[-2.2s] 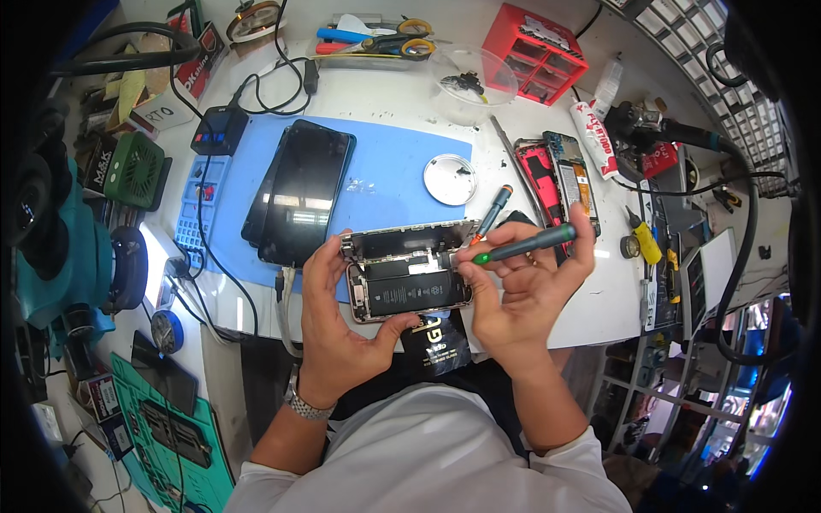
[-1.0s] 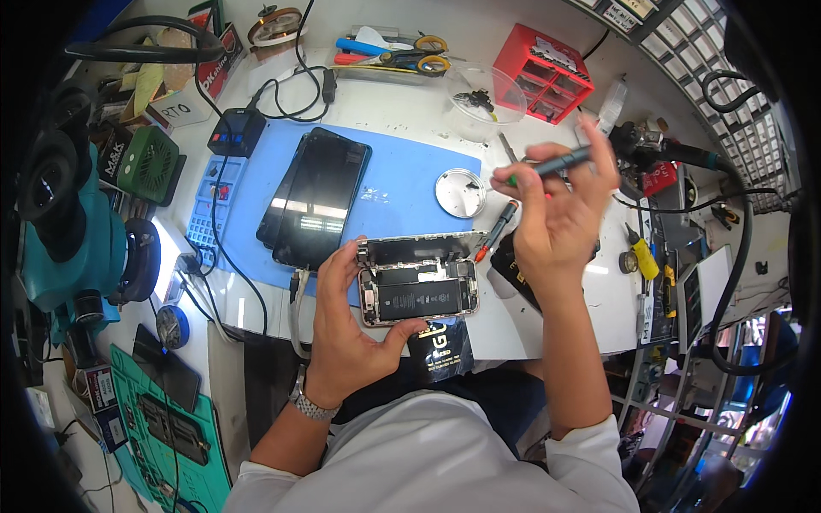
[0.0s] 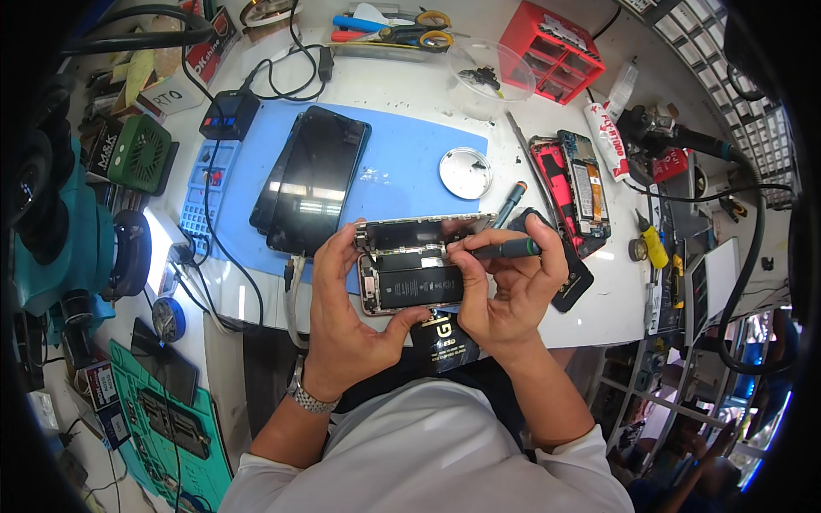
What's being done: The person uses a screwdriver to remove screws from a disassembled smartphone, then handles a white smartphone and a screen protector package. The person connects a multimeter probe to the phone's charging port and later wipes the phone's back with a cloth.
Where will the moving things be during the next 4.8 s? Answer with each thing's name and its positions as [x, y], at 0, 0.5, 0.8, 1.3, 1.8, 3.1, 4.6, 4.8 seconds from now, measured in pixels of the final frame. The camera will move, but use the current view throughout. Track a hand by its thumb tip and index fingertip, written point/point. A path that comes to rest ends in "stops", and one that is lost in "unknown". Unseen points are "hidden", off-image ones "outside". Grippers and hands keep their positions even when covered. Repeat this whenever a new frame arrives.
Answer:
dark screwdriver with green tip: [504, 249] [473, 254] [470, 255] [469, 254] [470, 255] [512, 118] [480, 250] [479, 250]
right hand: [463, 257]/[525, 216] [454, 258]/[488, 217] [450, 258]/[489, 220] [450, 259]/[484, 221] [451, 258]/[488, 222] [476, 165]/[480, 102] [442, 256]/[504, 212] [443, 257]/[505, 216]

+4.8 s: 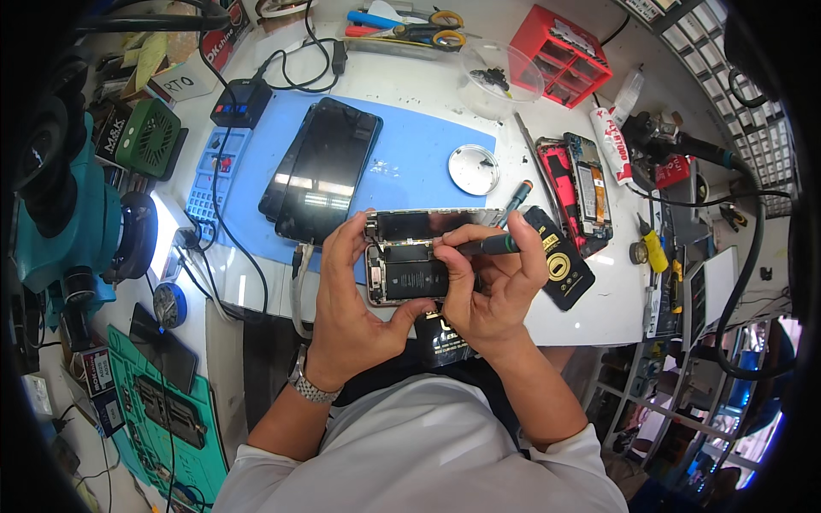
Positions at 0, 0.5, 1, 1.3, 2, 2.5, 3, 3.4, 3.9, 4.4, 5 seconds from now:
dark screwdriver with green tip: [486, 244] [451, 254] [454, 249] [454, 247] [532, 223] [522, 119] [538, 112] [539, 236] [505, 242] [479, 241] [473, 249]
right hand: [449, 250]/[513, 211] [430, 256]/[465, 225] [438, 256]/[461, 219] [443, 256]/[462, 215] [478, 245]/[580, 180] [485, 157]/[485, 116] [498, 135]/[496, 101] [495, 241]/[580, 205] [467, 244]/[524, 217] [463, 242]/[488, 214] [462, 247]/[497, 218]

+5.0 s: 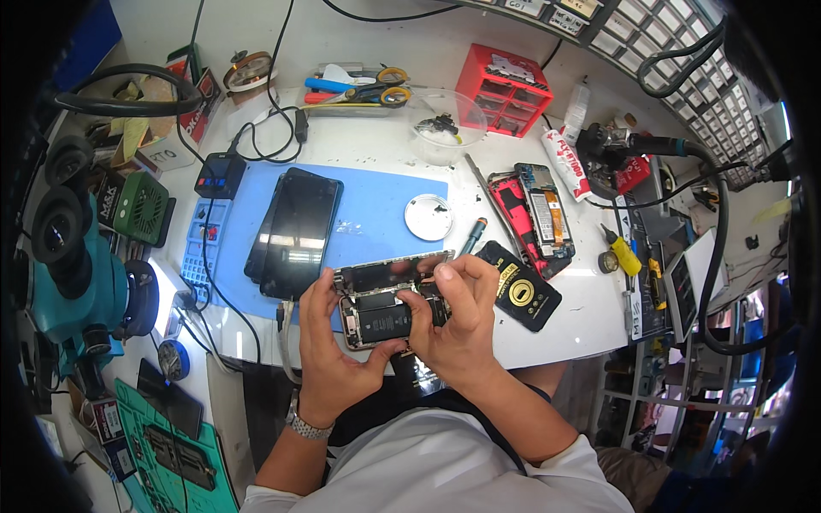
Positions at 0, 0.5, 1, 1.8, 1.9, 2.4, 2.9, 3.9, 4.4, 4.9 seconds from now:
dark screwdriver with green tip: [430, 290] [433, 283] [462, 279] [460, 160] [466, 160] [446, 304] [429, 304] [425, 302] [440, 304] [434, 302]
right hand: [426, 288]/[440, 262] [424, 284]/[445, 260] [430, 292]/[493, 248] [437, 204]/[443, 139] [445, 193]/[452, 134] [434, 313]/[436, 298] [435, 308]/[432, 296] [432, 311]/[431, 295] [429, 313]/[435, 301] [427, 311]/[429, 294]

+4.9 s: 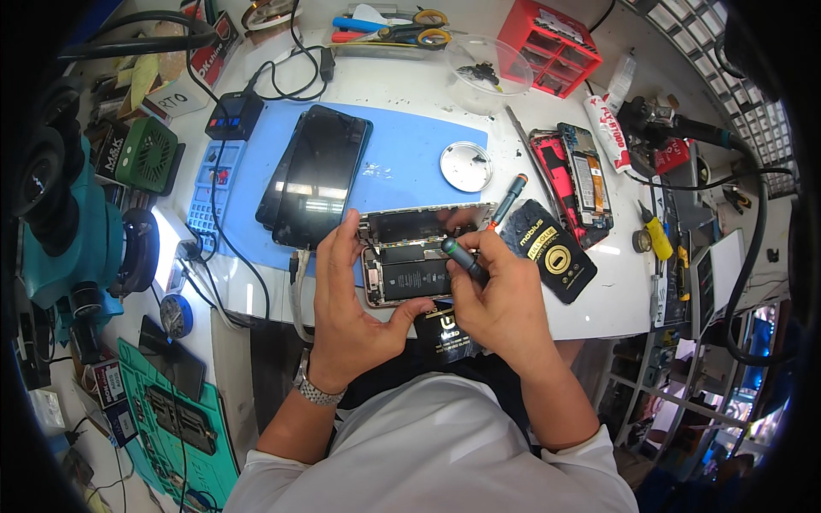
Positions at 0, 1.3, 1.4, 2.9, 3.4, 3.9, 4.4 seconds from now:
dark screwdriver with green tip: [466, 260] [526, 276] [520, 281] [461, 282] [437, 285] [444, 279] [444, 268]
right hand: [457, 270]/[461, 251] [520, 289]/[511, 274] [514, 288]/[503, 270] [471, 287]/[457, 257] [461, 287]/[448, 260] [467, 284]/[446, 258] [463, 275]/[448, 252]

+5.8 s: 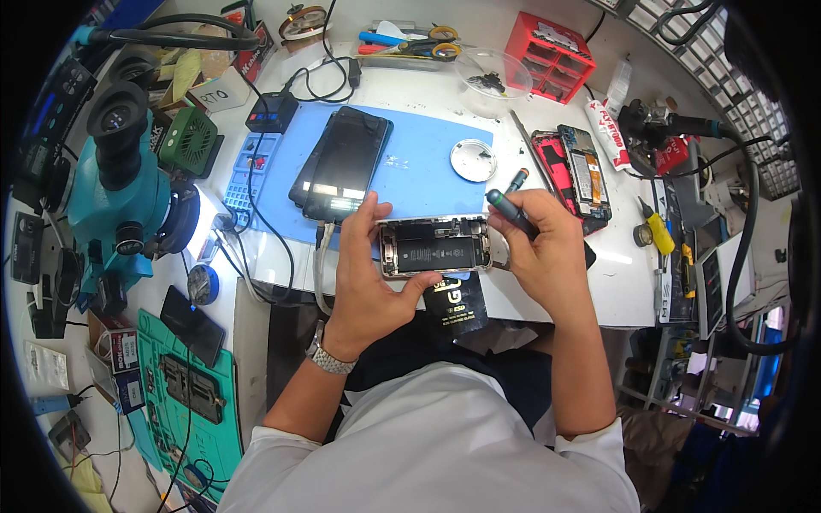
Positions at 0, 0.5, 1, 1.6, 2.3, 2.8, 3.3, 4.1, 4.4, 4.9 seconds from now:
white smartphone: [435, 246] [439, 241] [434, 243] [435, 235] [361, 161] [350, 151] [336, 153] [262, 191] [277, 190] [275, 191]
dark screwdriver with green tip: [513, 214] [499, 265] [460, 244] [430, 212] [392, 133] [379, 125] [358, 122] [350, 184] [331, 232] [320, 233]
gray charging cable: [318, 280] [318, 280] [319, 263] [323, 243] [328, 245] [324, 241] [323, 242] [316, 282] [328, 276] [329, 281]
left hand: [435, 280]/[371, 195] [426, 325]/[394, 296] [335, 257]/[306, 237] [334, 236]/[319, 228] [335, 232]/[330, 230] [330, 228]/[331, 227] [329, 224]/[331, 224] [270, 215]/[258, 206] [282, 212]/[264, 207] [282, 214]/[256, 220]
right hand: [496, 223]/[498, 204] [503, 269]/[493, 259] [466, 263]/[470, 240] [448, 264]/[444, 219] [360, 153]/[388, 120] [346, 148]/[374, 102] [333, 154]/[347, 97] [337, 198]/[362, 200] [332, 246]/[356, 249] [324, 241]/[349, 246]

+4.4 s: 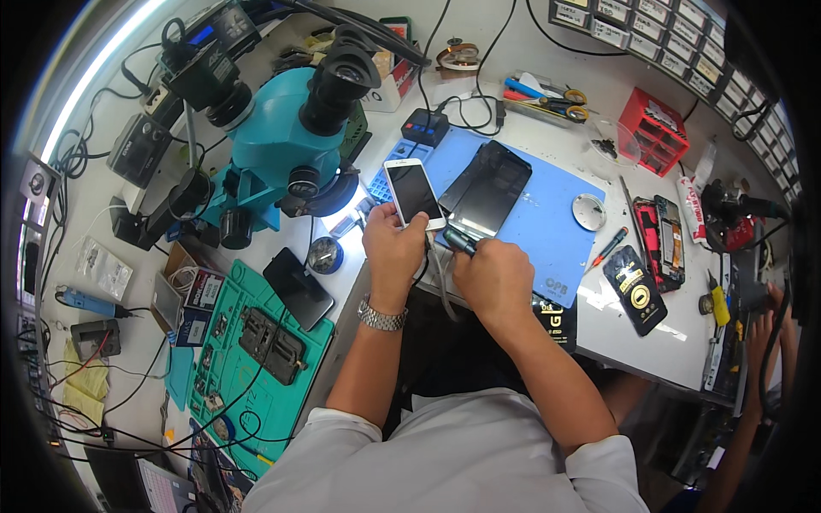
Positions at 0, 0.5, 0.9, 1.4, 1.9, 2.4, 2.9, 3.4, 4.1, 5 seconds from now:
dark screwdriver with green tip: [463, 242] [453, 240] [449, 238] [464, 250] [546, 256] [663, 298] [639, 346] [574, 327] [617, 232] [758, 374]
black screen protector package with yellow round logo: [635, 290] [635, 290] [635, 290] [635, 290] [635, 290] [625, 289] [615, 325] [566, 305] [577, 280] [577, 280]
black screen protector package with G logo: [555, 323] [555, 323] [555, 323] [555, 323] [558, 321] [561, 320] [546, 316] [537, 303] [529, 303] [555, 312]
left hand: [422, 213]/[403, 205] [423, 215]/[393, 214] [422, 216]/[390, 218] [420, 224]/[391, 225] [442, 221]/[418, 207] [550, 352]/[557, 345] [537, 335]/[542, 325] [545, 352]/[552, 337] [550, 339]/[555, 327] [547, 321]/[547, 289]
right hand: [462, 254]/[480, 263] [455, 248]/[474, 259] [452, 243]/[469, 250] [455, 256]/[480, 270] [547, 269]/[561, 270] [646, 308]/[659, 314] [626, 347]/[634, 333] [574, 332]/[576, 331] [615, 237]/[613, 255] [754, 370]/[748, 382]

